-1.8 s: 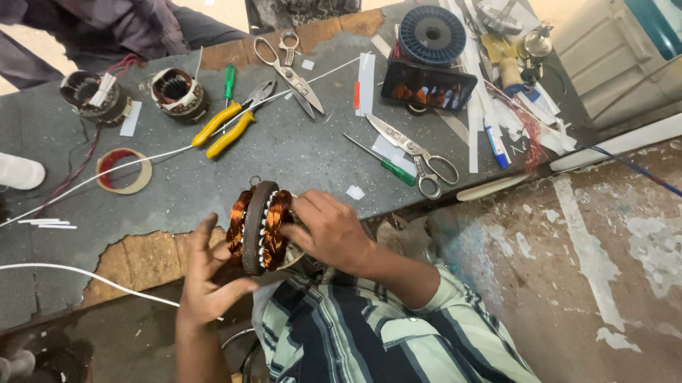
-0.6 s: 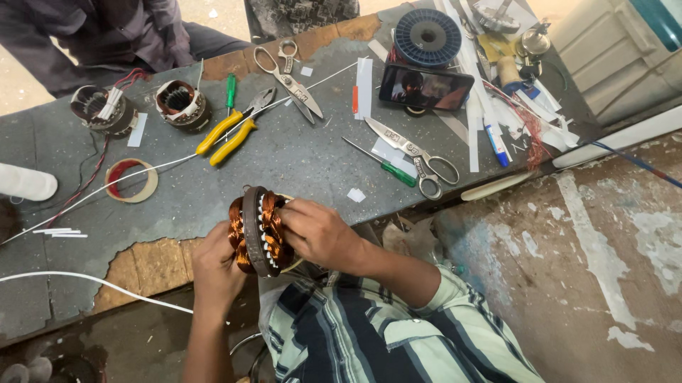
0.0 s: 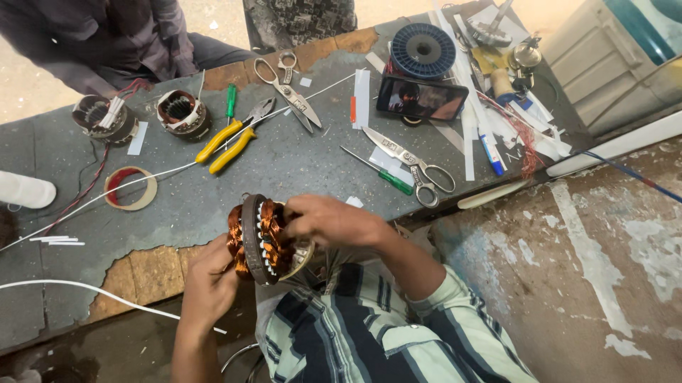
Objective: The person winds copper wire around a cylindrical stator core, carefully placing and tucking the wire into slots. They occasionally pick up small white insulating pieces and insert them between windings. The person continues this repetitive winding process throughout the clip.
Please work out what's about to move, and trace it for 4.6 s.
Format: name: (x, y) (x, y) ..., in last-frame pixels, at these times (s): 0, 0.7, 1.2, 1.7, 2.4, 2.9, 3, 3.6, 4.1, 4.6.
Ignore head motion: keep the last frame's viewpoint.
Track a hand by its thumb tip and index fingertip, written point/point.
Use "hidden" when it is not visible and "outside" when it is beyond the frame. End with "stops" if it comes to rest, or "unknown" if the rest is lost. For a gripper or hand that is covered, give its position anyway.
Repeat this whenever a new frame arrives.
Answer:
small white insulating piece: (354, 202) (354, 202) (354, 202) (354, 202) (354, 202) (354, 202) (354, 202) (354, 202) (354, 202) (346, 224)
left hand: (231, 265)/(247, 247) (248, 239)/(247, 229) (238, 249)/(239, 226) (246, 243)/(241, 228) (238, 251)/(241, 232) (243, 253)/(235, 234) (247, 256)/(236, 239) (248, 235)/(245, 222) (199, 263)/(203, 246) (308, 334)/(299, 318)
right hand: (300, 244)/(286, 236) (283, 240)/(280, 221) (281, 229)/(281, 221) (277, 232)/(277, 223) (277, 230)/(280, 222) (277, 233)/(279, 224) (279, 239)/(280, 229) (278, 227)/(258, 196) (335, 219)/(328, 208) (347, 244)/(347, 233)

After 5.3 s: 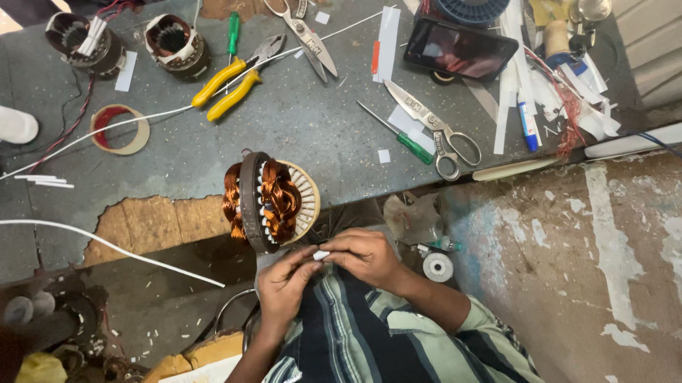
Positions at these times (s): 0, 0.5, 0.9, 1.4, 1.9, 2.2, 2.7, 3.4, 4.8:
copper-wound stator ring: (261, 201) (261, 201) (247, 199) (250, 200) (260, 197) (260, 198) (266, 203) (263, 198) (270, 205)
small white insulating piece: (321, 255) (313, 241) (265, 186) hidden hidden hidden hidden hidden hidden
left hand: (313, 265)/(312, 250) (267, 262)/(265, 256) (229, 197)/(227, 178) (241, 199)/(240, 190) (248, 191)/(247, 178) (248, 188)/(246, 179) (230, 226)/(224, 222) (231, 201)/(235, 180) (258, 197)/(249, 171)
right hand: (330, 257)/(326, 247) (328, 239)/(333, 236) (281, 184)/(281, 179) (284, 189)/(283, 181) (285, 190)/(285, 179) (291, 193)/(281, 176) (310, 202)/(292, 200) (298, 198)/(298, 177) (302, 203)/(297, 163)

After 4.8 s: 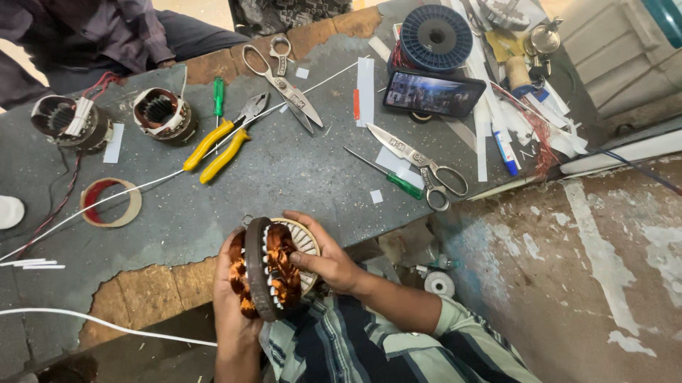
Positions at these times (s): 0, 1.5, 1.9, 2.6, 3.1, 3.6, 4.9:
copper-wound stator ring: (264, 268) (266, 254) (255, 253) (254, 245) (251, 249) (260, 244) (258, 248)
cream plastic spool: (292, 255) (291, 253) (301, 187) (294, 158) stops
left hand: (251, 257)/(239, 231) (287, 303)/(274, 276) (270, 298)/(253, 265) (264, 293)/(256, 271) (273, 285)/(258, 279) (257, 282)/(253, 268) (257, 288)/(253, 276)
right hand: (294, 257)/(286, 217) (317, 250)/(302, 238) (332, 194)/(321, 177) (281, 288)/(288, 256) (277, 290)/(290, 258) (283, 280)/(287, 262) (288, 268)/(291, 263)

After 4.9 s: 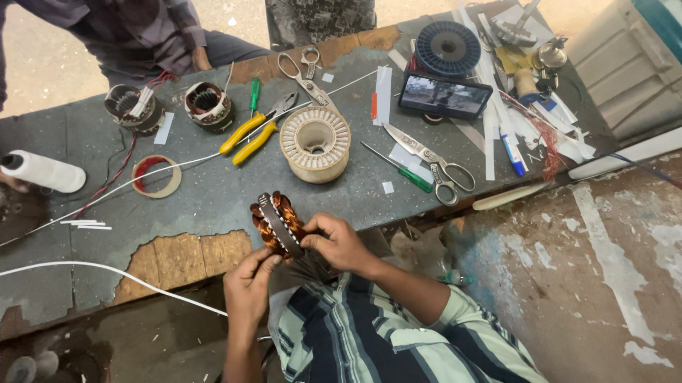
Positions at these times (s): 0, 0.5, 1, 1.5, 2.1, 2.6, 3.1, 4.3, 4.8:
copper-wound stator ring: (278, 224) (280, 227) (284, 230) (278, 218) (301, 217) stops
left hand: (275, 260)/(272, 250) (282, 263)/(269, 247) (292, 262)/(281, 256) (285, 244)/(280, 231) (318, 260)/(312, 226) (250, 242)/(242, 222) (262, 240)/(265, 230) (245, 311)/(242, 280) (324, 262)/(332, 256)
right hand: (304, 243)/(307, 239) (299, 262)/(308, 236) (299, 271)/(315, 245) (330, 154)/(336, 138) (352, 204)/(353, 188) (347, 207)/(346, 201) (345, 201)/(345, 194) (272, 342)/(267, 341) (300, 370)/(288, 369)

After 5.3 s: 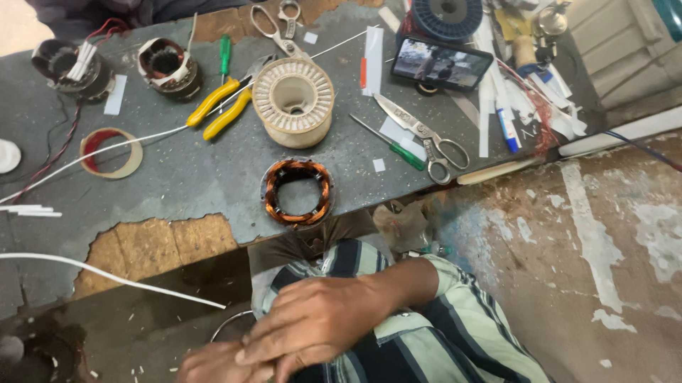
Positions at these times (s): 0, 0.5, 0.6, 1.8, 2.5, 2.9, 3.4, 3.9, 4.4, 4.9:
left hand: (267, 351)/(265, 343) (232, 368)/(235, 356) (230, 359)/(236, 347) (272, 241)/(268, 234) (281, 235)/(277, 226) (285, 236)/(281, 228) (288, 244)/(285, 234) (283, 234)/(278, 229) (291, 227)/(289, 215) (291, 227)/(288, 217)
right hand: (284, 382)/(248, 360) outside/(379, 382) (415, 380)/(400, 376) (294, 246)/(290, 237) (300, 232)/(293, 229) (299, 234)/(289, 232) (300, 231)/(293, 225) (301, 240)/(288, 222) (302, 229)/(293, 225) (304, 229)/(294, 225)

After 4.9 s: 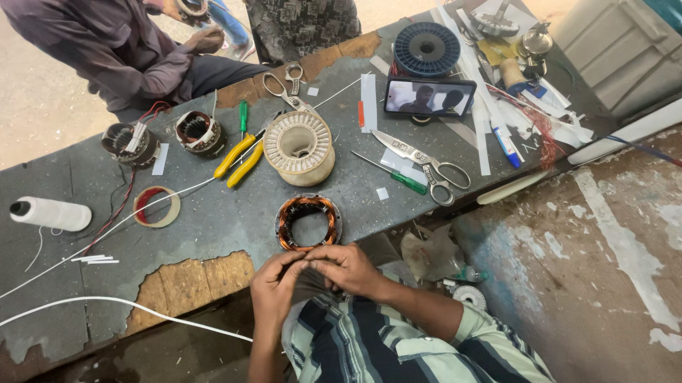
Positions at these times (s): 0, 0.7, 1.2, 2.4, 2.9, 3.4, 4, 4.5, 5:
copper-wound stator ring: (308, 224) (308, 224) (308, 224) (304, 227) (297, 225) (284, 239) stops
left hand: (302, 262)/(299, 254) (305, 262)/(300, 247) (301, 256)/(307, 247) (304, 260)/(296, 233) (308, 259)/(299, 239) (287, 258)/(277, 241) (299, 271)/(283, 262) (296, 273)/(271, 262) (298, 271)/(274, 264)
right hand: (315, 264)/(306, 261) (316, 257)/(306, 257) (342, 244)/(332, 243) (353, 230)/(345, 224) (351, 233)/(345, 226) (302, 280)/(296, 256) (305, 263)/(312, 255) (305, 280)/(309, 251) (301, 269)/(311, 251)

